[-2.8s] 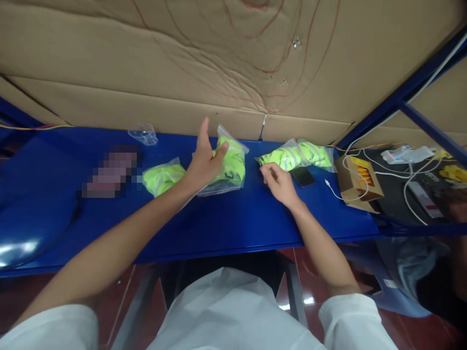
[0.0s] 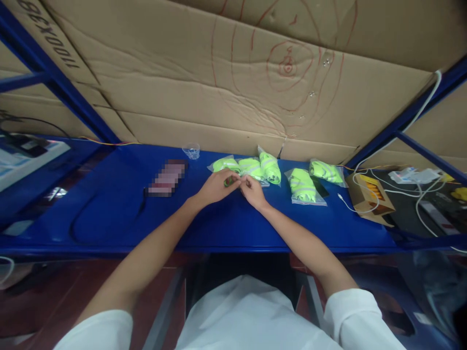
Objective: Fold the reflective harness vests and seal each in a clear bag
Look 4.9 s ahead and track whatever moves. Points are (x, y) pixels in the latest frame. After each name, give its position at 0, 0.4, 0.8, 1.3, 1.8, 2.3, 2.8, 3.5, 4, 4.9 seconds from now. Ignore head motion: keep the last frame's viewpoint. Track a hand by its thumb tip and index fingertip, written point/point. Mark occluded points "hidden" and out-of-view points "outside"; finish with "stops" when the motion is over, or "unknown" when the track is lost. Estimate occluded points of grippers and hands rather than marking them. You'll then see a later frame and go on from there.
neon yellow reflective harness vest: (225, 166) (226, 168) (225, 172) (227, 173) (226, 176) (227, 173) (234, 173) (246, 167) (243, 171) (293, 167)
left hand: (238, 180)/(237, 180) (236, 182)/(235, 184) (221, 163)/(221, 164) (225, 166)/(218, 155) (211, 155)/(218, 159) (221, 161)/(220, 157) (210, 152)/(214, 153) (213, 152)/(214, 154) (214, 156)/(214, 159) (212, 163)/(207, 150)
right hand: (238, 182)/(241, 186) (238, 181)/(239, 186) (233, 185)/(237, 191) (238, 186)/(240, 173) (240, 184)/(234, 172) (236, 183)/(236, 181) (244, 174)/(247, 177) (255, 166)/(258, 163) (247, 177)/(253, 170) (254, 175)/(252, 164)

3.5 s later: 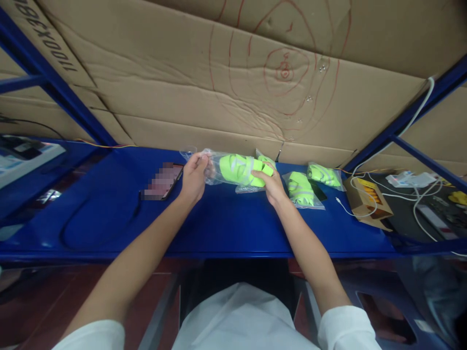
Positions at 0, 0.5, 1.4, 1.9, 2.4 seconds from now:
clear plastic zip bag: (225, 168) (222, 172) (219, 167) (212, 168) (212, 168)
neon yellow reflective harness vest: (243, 170) (240, 174) (290, 170) stops
bagged neon yellow vest: (248, 188) (248, 182) (247, 174) (250, 169) (242, 176)
left hand: (209, 155)/(211, 157) (211, 159)/(211, 162) (210, 166)/(204, 153) (232, 179)/(231, 177) (241, 190)/(236, 190)
right hand: (252, 170)/(256, 167) (244, 181)/(251, 173) (252, 178)/(249, 167) (248, 174)/(253, 164) (241, 177)/(247, 173)

